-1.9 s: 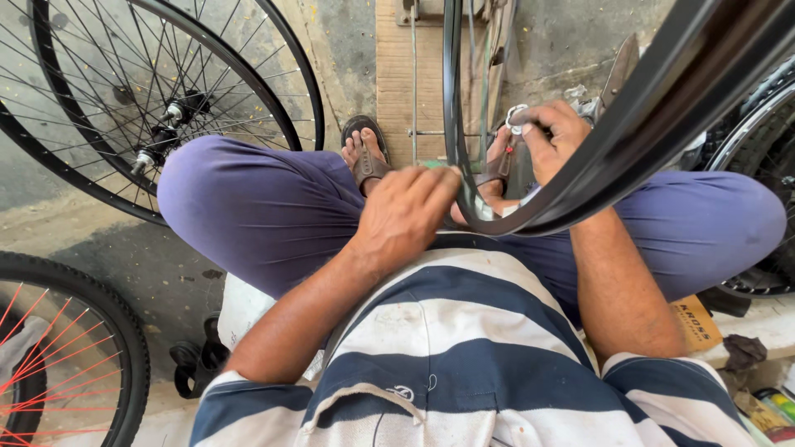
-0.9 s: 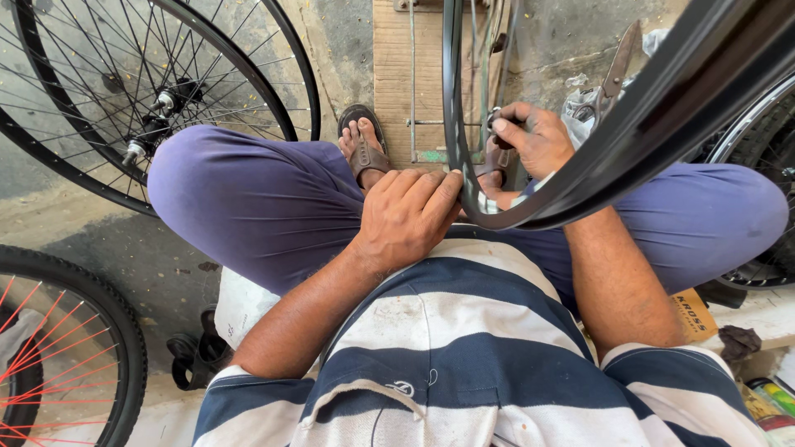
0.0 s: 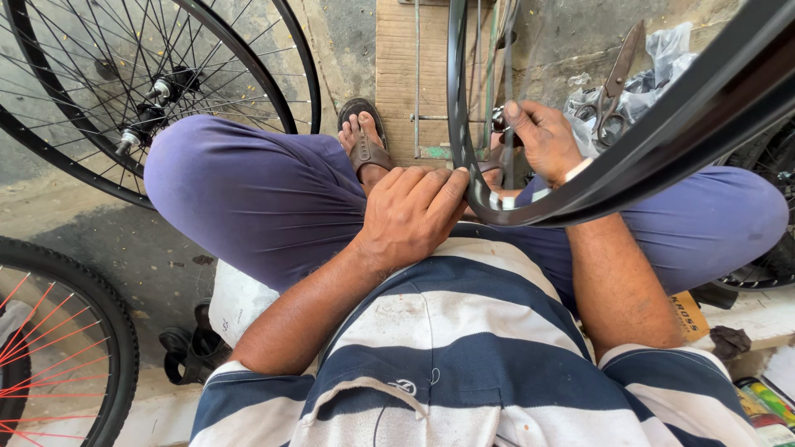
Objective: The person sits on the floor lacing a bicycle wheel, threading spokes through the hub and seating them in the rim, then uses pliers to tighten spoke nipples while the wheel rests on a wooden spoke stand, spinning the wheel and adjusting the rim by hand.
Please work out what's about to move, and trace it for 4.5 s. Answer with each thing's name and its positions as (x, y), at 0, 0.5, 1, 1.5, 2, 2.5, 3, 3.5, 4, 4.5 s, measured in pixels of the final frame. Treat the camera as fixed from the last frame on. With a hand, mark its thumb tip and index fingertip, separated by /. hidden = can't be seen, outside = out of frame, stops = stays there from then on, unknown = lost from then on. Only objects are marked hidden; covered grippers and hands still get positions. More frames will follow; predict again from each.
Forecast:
black spoked bicycle wheel: (584, 87) (583, 89) (580, 93) (583, 89) (614, 44) (630, 45) (636, 36) (632, 35) (641, 36) (647, 34)
small round metal spoke wrench: (501, 118) (502, 117) (504, 114) (502, 112) (519, 82) (516, 96) (515, 94) (521, 126) (500, 105) (521, 91)
left hand: (466, 202)/(465, 170) (465, 202)/(464, 171) (498, 231)/(488, 194) (469, 211)/(472, 181) (508, 13)/outside (522, 53)/(518, 27) (512, 81)/(521, 54) (519, 160)/(530, 128) (499, 122)/(493, 76) (507, 61)/(502, 47)
right hand: (508, 105)/(500, 126) (511, 102)/(500, 122) (515, 97)/(504, 122) (514, 98)/(505, 115) (523, 87)/(524, 62) (512, 106)/(508, 88) (509, 107)/(516, 85) (568, 124)/(581, 96) (512, 115)/(511, 93) (529, 92)/(529, 70)

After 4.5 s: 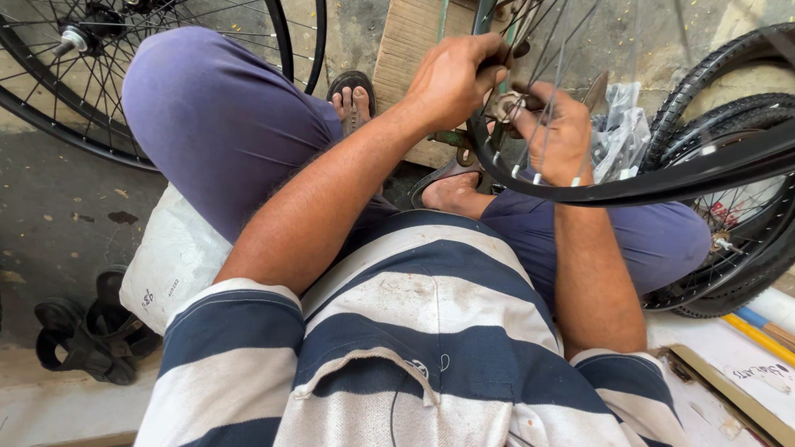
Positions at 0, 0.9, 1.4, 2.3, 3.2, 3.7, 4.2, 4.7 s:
black spoked bicycle wheel: (621, 81) (618, 81) (574, 91) (566, 109) (566, 117) (571, 118) (569, 115) (586, 107)
small round metal spoke wrench: (507, 106) (505, 129) (502, 80) (504, 115) (468, 111) (463, 107) (465, 104) (488, 86)
left hand: (503, 74)/(500, 60) (498, 110)/(490, 76) (516, 106)/(512, 85) (461, 206)/(471, 179) (457, 203)/(468, 179) (473, 210)/(482, 187) (467, 209)/(478, 188) (521, 246)/(515, 193)
right hand: (514, 108)/(518, 88) (502, 149)/(512, 131) (480, 90)/(485, 85) (512, 116)/(518, 101) (475, 119)/(476, 93) (457, 120)/(467, 94) (451, 112)/(454, 95) (475, 96)/(492, 62)

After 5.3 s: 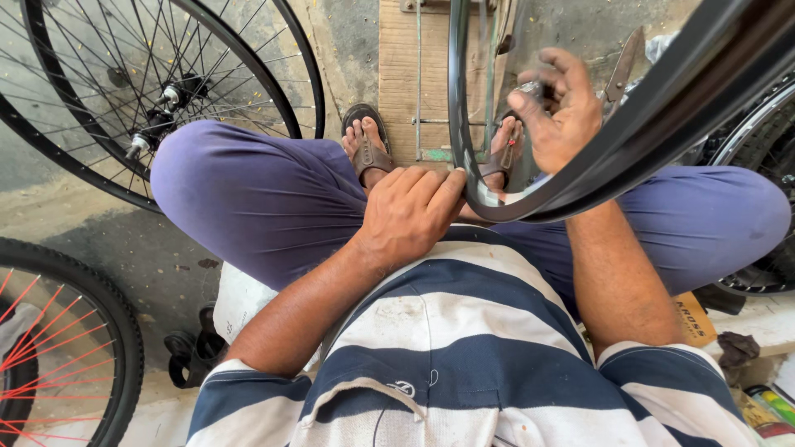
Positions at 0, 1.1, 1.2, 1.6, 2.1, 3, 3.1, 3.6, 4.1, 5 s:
black spoked bicycle wheel: (578, 87) (561, 87) (559, 89) (559, 89) (559, 89) (570, 85) (569, 85) (584, 86) stops
small round metal spoke wrench: (530, 92) (520, 91) (520, 90) (513, 89) (513, 89) (514, 89) (514, 89) (473, 117) (466, 107) (465, 113)
left hand: (461, 200)/(460, 173) (456, 204)/(441, 159) (432, 137)/(429, 121) (424, 130)/(423, 130) (426, 127)/(426, 126) (458, 205)/(463, 178) (456, 204)/(464, 176) (462, 203)/(468, 173) stops
right hand: (512, 95)/(547, 53) (502, 99)/(534, 55) (504, 100)/(534, 58) (499, 98)/(529, 53) (501, 103)/(526, 62) (497, 99)/(525, 55) (504, 102)/(526, 57) (473, 127)/(471, 82) (460, 119)/(451, 95) (447, 126)/(478, 104)

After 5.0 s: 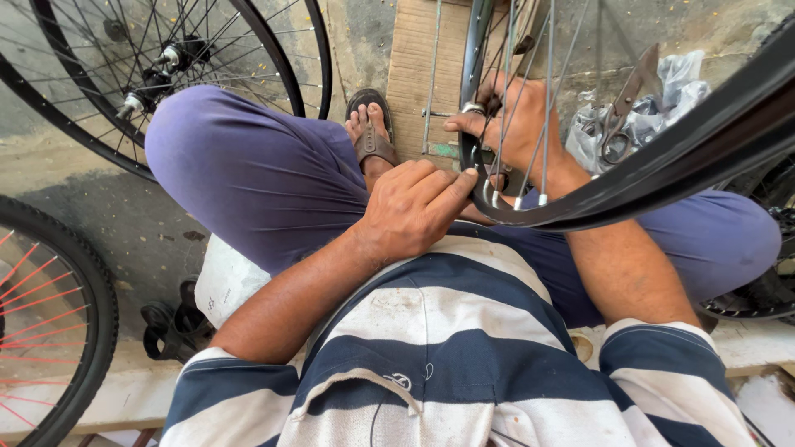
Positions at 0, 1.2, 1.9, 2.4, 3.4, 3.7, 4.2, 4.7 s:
black spoked bicycle wheel: (596, 93) (595, 96) (601, 97) (604, 96) outside outside outside (504, 66)
small round metal spoke wrench: (473, 110) (531, 82) (529, 80) (529, 79) hidden hidden hidden hidden
left hand: (462, 204)/(475, 171) (456, 201)/(462, 166) (456, 197)/(463, 166) (457, 197)/(463, 165) (421, 63)/(415, 51) (411, 62)/(409, 50) (405, 62)/(388, 57) outside
right hand: (453, 122)/(487, 103) (534, 88)/(540, 70) (533, 88)/(537, 69) (532, 87)/(534, 69) (492, 90)/(485, 81) (490, 90)/(487, 88) (467, 118)/(486, 68) (421, 132)/(460, 57)

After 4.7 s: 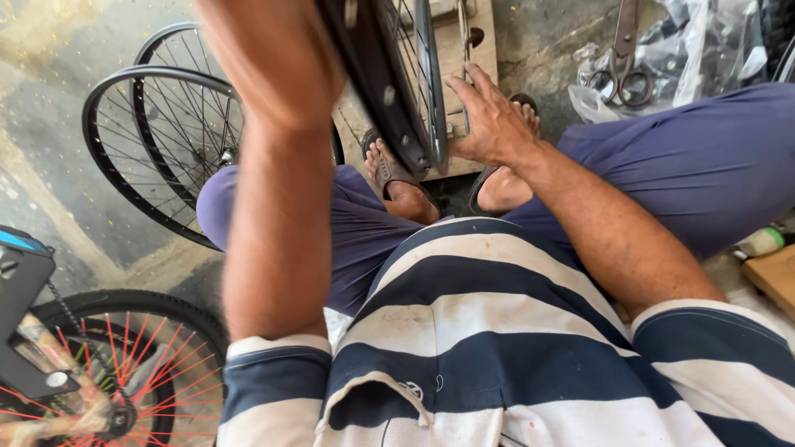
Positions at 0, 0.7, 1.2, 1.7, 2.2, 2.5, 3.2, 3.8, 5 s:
black spoked bicycle wheel: (391, 56) (375, 49) outside outside outside stops
left hand: outside (341, 156)/(354, 122) (445, 89)/(328, 30) (453, 74)/(383, 8) outside outside outside outside outside
right hand: (438, 149)/(451, 73) (430, 151)/(447, 78) (465, 150)/(458, 95) outside outside outside outside outside outside

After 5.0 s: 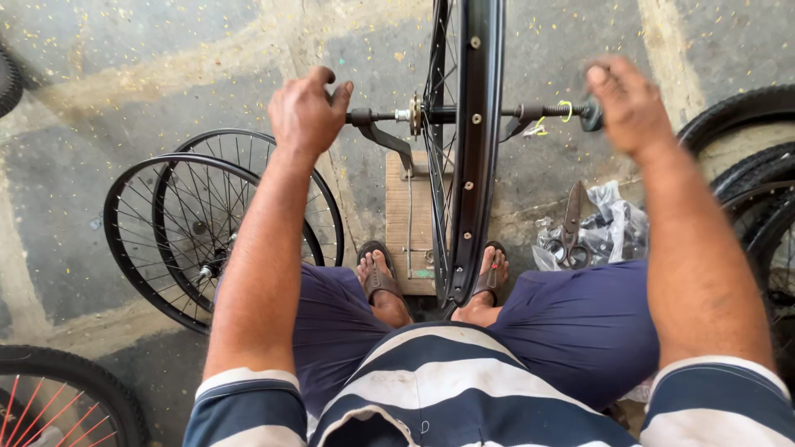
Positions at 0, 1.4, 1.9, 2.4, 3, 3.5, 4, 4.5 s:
black spoked bicycle wheel: (466, 115) (440, 113) (439, 113) (442, 113) (411, 99) (253, 228) (679, 0) (585, 13)
left hand: (352, 84)/(331, 80) (414, 56)/(422, 52) (413, 56)/(422, 48) (418, 47)/(429, 38) (385, 1)/outside outside (413, 74)/(376, 58) (418, 109)/(384, 94)
right hand: (595, 80)/(591, 82) (602, 113)/(590, 79) (609, 110)/(600, 67) (595, 107)/(588, 80) (557, 117)/(568, 85) (452, 242)/(480, 135) (630, 100)/(664, 42) (585, 115)/(596, 90)

